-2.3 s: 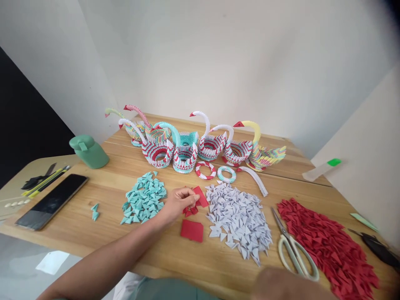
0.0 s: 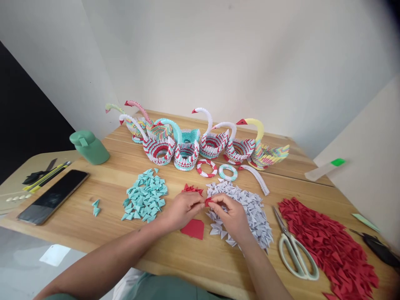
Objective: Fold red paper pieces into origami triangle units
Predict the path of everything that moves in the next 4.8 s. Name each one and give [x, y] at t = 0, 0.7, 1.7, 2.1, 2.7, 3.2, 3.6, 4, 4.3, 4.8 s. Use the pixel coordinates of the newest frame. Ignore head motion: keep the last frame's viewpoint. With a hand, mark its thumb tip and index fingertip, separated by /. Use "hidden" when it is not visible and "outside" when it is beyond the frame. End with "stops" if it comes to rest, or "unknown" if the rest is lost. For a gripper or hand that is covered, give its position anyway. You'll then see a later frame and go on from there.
left hand: [205, 204]/[203, 211] [206, 204]/[205, 208] [209, 204]/[206, 207] [206, 200]/[203, 196] [205, 195]/[202, 205] [205, 199]/[204, 207] [206, 202]/[205, 209] [209, 204]/[206, 208] [206, 199]/[201, 203] [207, 200]/[205, 206]
right hand: [211, 202]/[211, 205] [210, 201]/[210, 203] [213, 201]/[211, 206] [215, 201]/[209, 196] [215, 204]/[203, 205] [210, 199]/[209, 202] [211, 199]/[211, 202] [211, 200]/[209, 196] [207, 202]/[206, 188] [210, 199]/[209, 196]

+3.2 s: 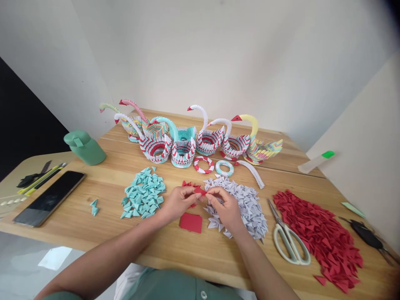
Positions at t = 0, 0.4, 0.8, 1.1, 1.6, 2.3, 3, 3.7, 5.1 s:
right hand: [208, 194]/[207, 197] [208, 194]/[208, 197] [208, 195]/[207, 191] [205, 197]/[203, 184] [208, 194]/[206, 191] [211, 198]/[201, 197] [211, 193]/[204, 187] [206, 195]/[203, 195] [209, 193]/[208, 200]

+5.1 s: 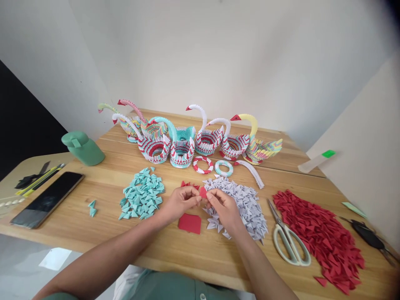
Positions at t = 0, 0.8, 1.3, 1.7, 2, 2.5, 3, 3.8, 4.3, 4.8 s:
small red paper piece: [202, 193] [202, 192] [203, 193] [207, 199] [205, 196] [203, 201] [200, 199] stops
left hand: [203, 198]/[198, 202] [201, 194]/[198, 198] [201, 194]/[199, 198] [206, 202]/[200, 207] [202, 194]/[201, 201] [202, 195]/[200, 196] [202, 195]/[201, 190] [200, 194]/[199, 201] stops

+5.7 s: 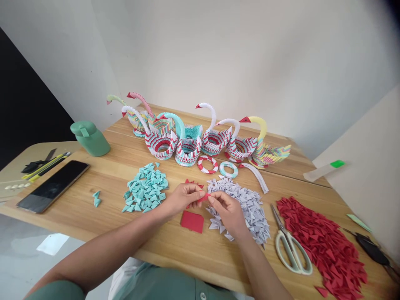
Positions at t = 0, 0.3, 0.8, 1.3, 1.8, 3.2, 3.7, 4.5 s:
left hand: [207, 193]/[203, 200] [207, 192]/[202, 199] [208, 198]/[202, 204] [207, 199]/[204, 204] [210, 200]/[205, 202] [209, 201]/[208, 207] [210, 205]/[209, 207] [206, 198]/[206, 201]
right hand: [209, 197]/[208, 202] [213, 198]/[208, 198] [212, 200]/[206, 203] [210, 199]/[209, 196] [212, 196]/[209, 191] [213, 197]/[213, 202] stops

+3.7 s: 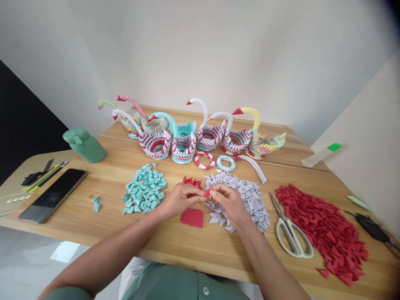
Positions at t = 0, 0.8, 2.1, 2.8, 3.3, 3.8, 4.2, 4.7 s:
left hand: [207, 199]/[206, 202] [202, 193]/[204, 196] [201, 193]/[203, 200] [205, 194]/[204, 204] [208, 199]/[206, 205] [207, 199]/[203, 200] [203, 198]/[204, 201] [206, 196]/[203, 197]

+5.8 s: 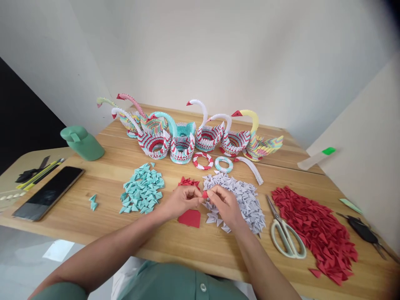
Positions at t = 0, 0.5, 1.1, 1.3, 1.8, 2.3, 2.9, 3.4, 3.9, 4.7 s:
left hand: [206, 200]/[198, 202] [207, 205]/[199, 209] [205, 194]/[198, 200] [205, 195]/[198, 201] [203, 198]/[199, 202] [202, 191]/[200, 197] [202, 190]/[199, 187] [202, 189]/[198, 187] [200, 194]/[205, 194] [199, 192]/[201, 194]
right hand: [208, 191]/[211, 201] [204, 195]/[209, 205] [205, 192]/[206, 200] [206, 192]/[206, 199] [204, 192]/[207, 200] [207, 190]/[206, 195] [205, 190]/[203, 189] stops

